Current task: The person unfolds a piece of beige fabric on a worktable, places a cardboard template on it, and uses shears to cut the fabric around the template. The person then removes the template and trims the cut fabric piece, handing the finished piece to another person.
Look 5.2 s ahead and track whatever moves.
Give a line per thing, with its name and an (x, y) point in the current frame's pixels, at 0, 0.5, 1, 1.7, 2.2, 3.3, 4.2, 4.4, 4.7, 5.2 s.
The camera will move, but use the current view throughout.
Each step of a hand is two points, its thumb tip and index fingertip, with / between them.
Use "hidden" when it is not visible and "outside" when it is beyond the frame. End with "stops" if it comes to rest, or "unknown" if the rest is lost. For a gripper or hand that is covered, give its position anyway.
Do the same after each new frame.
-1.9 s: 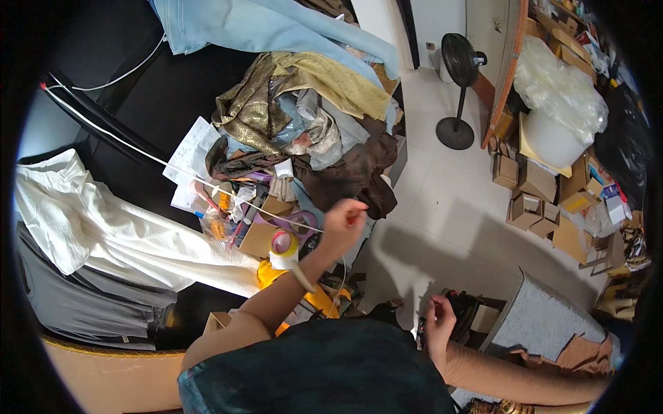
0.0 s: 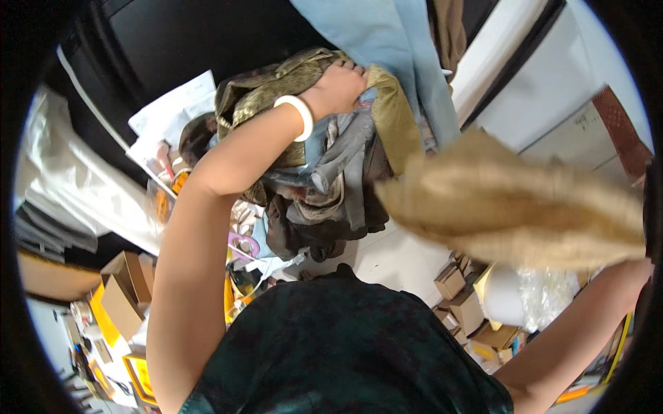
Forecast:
beige satin fabric: hidden (330, 227) (134, 391) outside outside hidden (100, 363) (101, 366) (107, 365) (106, 370)
left hand: (360, 101)/(371, 68) (376, 281)/(363, 239) (207, 396)/(186, 387) outside unknown

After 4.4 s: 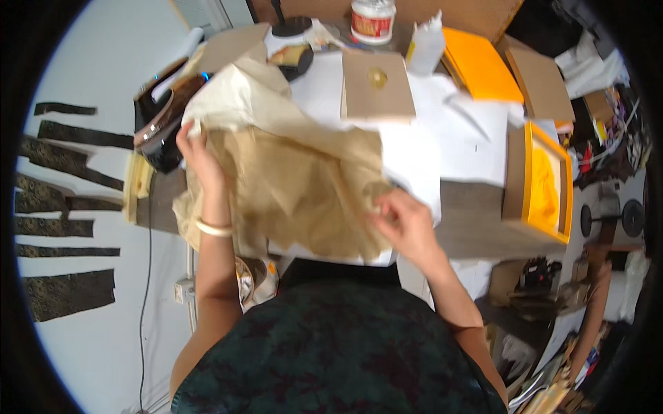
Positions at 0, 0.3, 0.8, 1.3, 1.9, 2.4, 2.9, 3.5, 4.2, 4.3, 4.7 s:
beige satin fabric: (285, 171) (295, 177) (277, 193) (277, 193) (270, 162) (335, 162) (336, 211) (339, 159) (318, 169) (318, 170) (301, 149)
left hand: (211, 126)/(201, 114) (230, 161)/(211, 142) (339, 214)/(340, 200) (321, 255)/(321, 253) (266, 284)/(263, 288) (253, 192)/(244, 177) (244, 222)/(262, 207) (152, 128)/(161, 111) (159, 82)/(165, 73) (160, 80)/(166, 71) (127, 32)/(137, 27)
right hand: (371, 216)/(384, 204) (447, 255)/(448, 254) (420, 209)/(414, 210) (410, 310)/(413, 312) (297, 121)/(305, 111) (527, 131)/(520, 125) (380, 185)/(386, 169) (533, 91)/(532, 109) (496, 133)/(494, 146) (500, 133)/(496, 144) (423, 275)/(428, 257)

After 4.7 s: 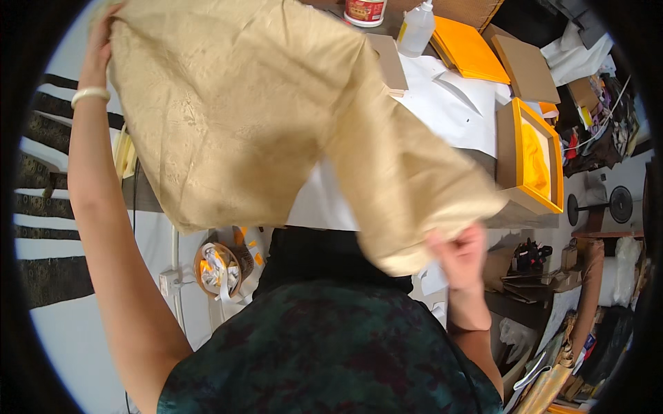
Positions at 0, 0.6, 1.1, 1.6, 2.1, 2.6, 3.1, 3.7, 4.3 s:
beige satin fabric: (290, 114) (196, 154) (180, 152) (124, 228) (165, 115) (205, 84) (207, 76) (190, 85) (291, 146)

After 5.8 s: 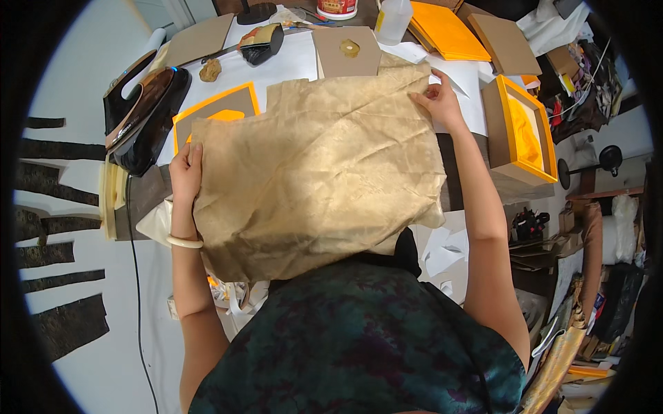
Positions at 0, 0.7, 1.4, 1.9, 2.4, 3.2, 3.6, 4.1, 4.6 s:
beige satin fabric: (316, 171) (353, 117) (337, 165) (295, 197) (432, 114) (413, 155) stops
cardboard template with cutout: (348, 51) (348, 51) (348, 51) (348, 51) (348, 51) (348, 51) (350, 54) (353, 25) (338, 168)
left hand: (201, 145)/(201, 151) (278, 29)/(283, 36) (209, 228)/(197, 207) (82, 132)/(87, 128) (279, 20)/(281, 27) (311, 91)/(307, 82) (354, 61)/(349, 50) (313, 38)/(301, 31) (276, 117)/(262, 117)
right hand: (417, 90)/(431, 71) (512, 17)/(524, 10) (469, 170)/(479, 166) (588, 122)/(588, 120) unknown

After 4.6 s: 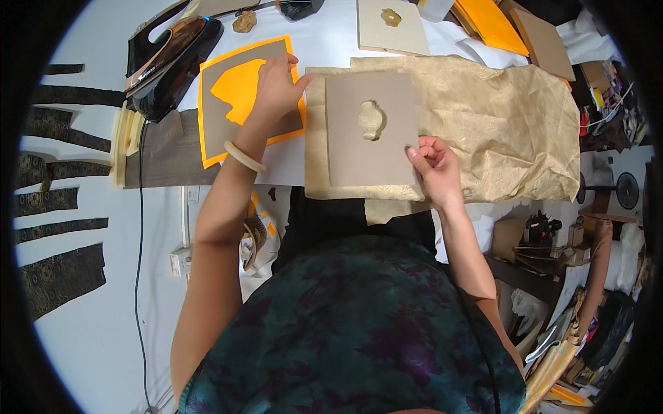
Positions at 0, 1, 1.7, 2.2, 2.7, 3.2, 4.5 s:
beige satin fabric: (445, 129) (451, 133) (455, 140) (453, 136) (451, 140) (506, 144) (451, 132)
cardboard template with cutout: (372, 127) (356, 126) (356, 127) (356, 127) (360, 121) (414, 53) (345, 122)
black-handled shears: hidden hidden hidden hidden hidden (381, 96) (454, 148)
left hand: (311, 71)/(294, 71) (317, 173)/(323, 183) (318, 180)/(325, 184) (317, 177)/(322, 179) (325, 155)/(332, 152) outside (314, 162)/(310, 162)
right hand: (408, 148)/(412, 144) (397, 145)/(410, 146) (375, 205)/(355, 214) (342, 233)/(341, 225) (395, 193)/(384, 193) (422, 119)/(424, 105) (431, 186)/(440, 180)

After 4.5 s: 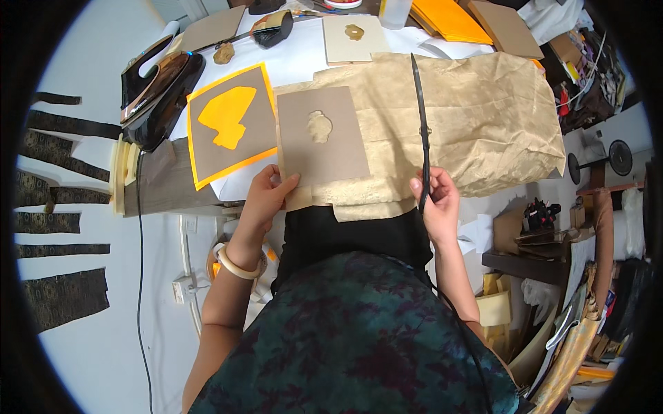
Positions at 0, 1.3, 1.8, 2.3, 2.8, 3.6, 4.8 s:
black-handled shears: (425, 140) (423, 177) (404, 205) (395, 204) (391, 206) (390, 213) (388, 240)
left hand: (296, 174)/(293, 177) (308, 160)/(308, 127) (305, 193)/(305, 174) (308, 188)/(310, 170) (304, 183)/(309, 171) (277, 164)/(284, 152) (268, 159)/(270, 155)
right hand: (409, 180)/(418, 174) (406, 214)/(411, 208) (390, 243)/(394, 235) (384, 242)/(386, 233) (381, 242)/(383, 236) (380, 250)/(381, 242) (373, 279)/(373, 268)

